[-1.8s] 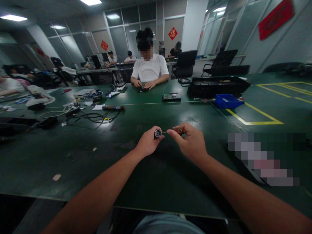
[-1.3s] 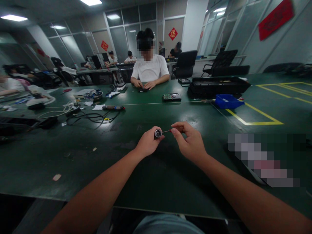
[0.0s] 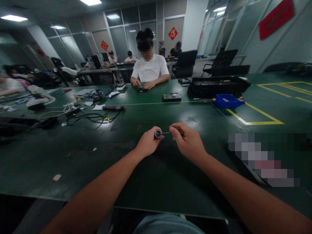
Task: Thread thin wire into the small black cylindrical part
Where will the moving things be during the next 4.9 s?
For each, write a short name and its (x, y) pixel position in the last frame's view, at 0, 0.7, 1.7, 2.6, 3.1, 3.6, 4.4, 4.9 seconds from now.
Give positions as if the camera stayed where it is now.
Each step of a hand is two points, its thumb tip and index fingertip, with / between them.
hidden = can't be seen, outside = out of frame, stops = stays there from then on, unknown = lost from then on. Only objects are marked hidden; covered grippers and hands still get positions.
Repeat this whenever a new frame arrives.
thin red-handled screwdriver: (170, 133) (170, 132) (175, 129) (175, 128) (174, 128) (175, 128) (172, 132) (170, 133)
right hand: (171, 129)/(170, 129) (172, 129)/(170, 127) (179, 123)/(177, 125) (178, 122)/(177, 124) (177, 123)/(176, 125) (178, 122)/(177, 124) (168, 132)/(174, 133) (169, 135)/(166, 132)

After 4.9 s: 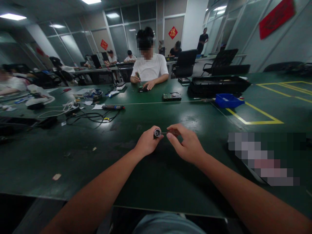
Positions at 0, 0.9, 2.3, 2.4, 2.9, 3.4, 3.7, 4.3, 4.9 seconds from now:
thin red-handled screwdriver: (170, 133) (174, 127) (177, 127) (176, 127) (171, 129) (172, 129) (172, 128) (171, 130) (171, 130)
right hand: (169, 134)/(166, 131) (179, 123)/(176, 124) (182, 119)/(178, 123) (182, 119)/(179, 123) (174, 126)/(172, 126) (176, 126)/(174, 126) (177, 124)/(174, 125) (174, 126)/(172, 126) (174, 126)/(172, 127)

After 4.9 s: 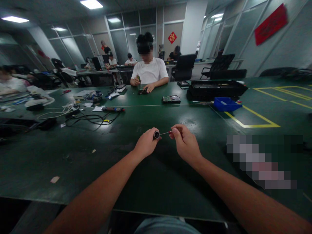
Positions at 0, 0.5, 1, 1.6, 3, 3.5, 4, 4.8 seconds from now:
black cylindrical housing with silver rim: (156, 135) (157, 138) (157, 137) (158, 138) (160, 141) stops
thin red-handled screwdriver: (170, 133) (174, 132) (177, 133) hidden (172, 141) (173, 140) (172, 143) (174, 138)
small round black and silver insert: (157, 135) (160, 138) (171, 145) (171, 144) (163, 140) stops
left hand: (160, 138)/(159, 136) (160, 140)/(160, 138) (161, 140)/(161, 138) (162, 141)/(161, 139) (162, 144)/(166, 141) stops
right hand: (174, 129)/(171, 129) (176, 128)/(174, 129) (179, 125)/(177, 127) (169, 148)/(173, 145) (165, 144)/(163, 139) (165, 142)/(165, 141) (164, 143)/(162, 144) (165, 139)/(166, 139)

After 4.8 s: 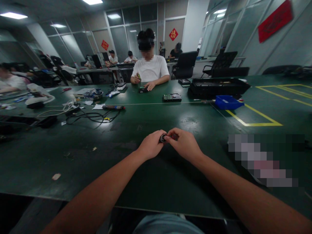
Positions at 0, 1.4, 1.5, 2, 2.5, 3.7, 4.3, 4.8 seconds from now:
black cylindrical housing with silver rim: (161, 138) (157, 133) (156, 133) (157, 133) stops
thin red-handled screwdriver: (175, 136) (176, 131) (176, 129) (174, 130) (175, 132) (178, 128) (175, 132) (173, 133)
small round black and silver insert: (163, 138) (159, 133) (158, 133) (159, 133) stops
left hand: (165, 141)/(168, 138) (163, 136)/(162, 134) (163, 136)/(161, 134) (164, 136)/(163, 134) stops
right hand: (166, 137)/(167, 138) (178, 126)/(176, 127) (180, 125)/(178, 123) (176, 127)/(175, 126) (170, 130)/(179, 135) (184, 121)/(180, 124) (170, 131)/(180, 137) (173, 133)/(171, 132)

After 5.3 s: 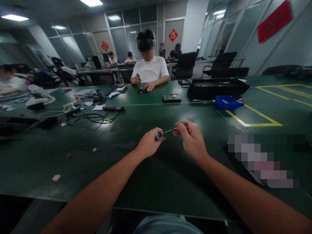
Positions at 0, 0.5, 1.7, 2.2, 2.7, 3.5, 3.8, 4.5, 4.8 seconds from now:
small round black and silver insert: (159, 135) (160, 135) (160, 136) (159, 135) (158, 134) (159, 133) (159, 134) (163, 144) (163, 144)
left hand: (165, 138)/(163, 136) (165, 139)/(164, 136) (163, 139)/(163, 136) (161, 137)/(162, 134) (160, 137)/(162, 133) (158, 136)/(162, 132) (158, 136)/(162, 132) (160, 141)/(165, 137) (160, 138)/(163, 133)

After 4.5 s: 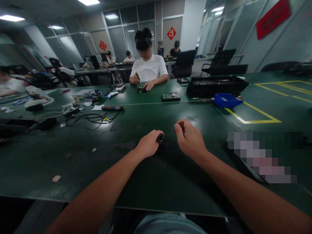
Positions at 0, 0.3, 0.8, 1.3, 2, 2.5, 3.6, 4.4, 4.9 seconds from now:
black cylindrical housing with silver rim: (159, 138) (158, 134) (156, 132) (157, 134) (161, 138) (161, 139) (156, 132) stops
thin red-handled screwdriver: (175, 131) (174, 133) (173, 135) (173, 138) (173, 134) (173, 136) (173, 127) (171, 131) (178, 126)
small round black and silver insert: (162, 142) (162, 142) (164, 143) (162, 138) (163, 137) (163, 138) (158, 131) stops
left hand: (160, 140)/(165, 136) (159, 136)/(162, 132) (159, 135)/(160, 131) (160, 137)/(162, 133) (165, 140)/(168, 136) (165, 142)/(170, 137) (162, 135)/(162, 131) stops
right hand: (175, 125)/(175, 126) (176, 125)/(174, 126) (165, 144)/(163, 143) (165, 138)/(163, 139) (166, 136)/(168, 132) (165, 138)/(168, 135) (177, 125)/(174, 123) (174, 129)/(170, 127) (185, 118)/(180, 122)

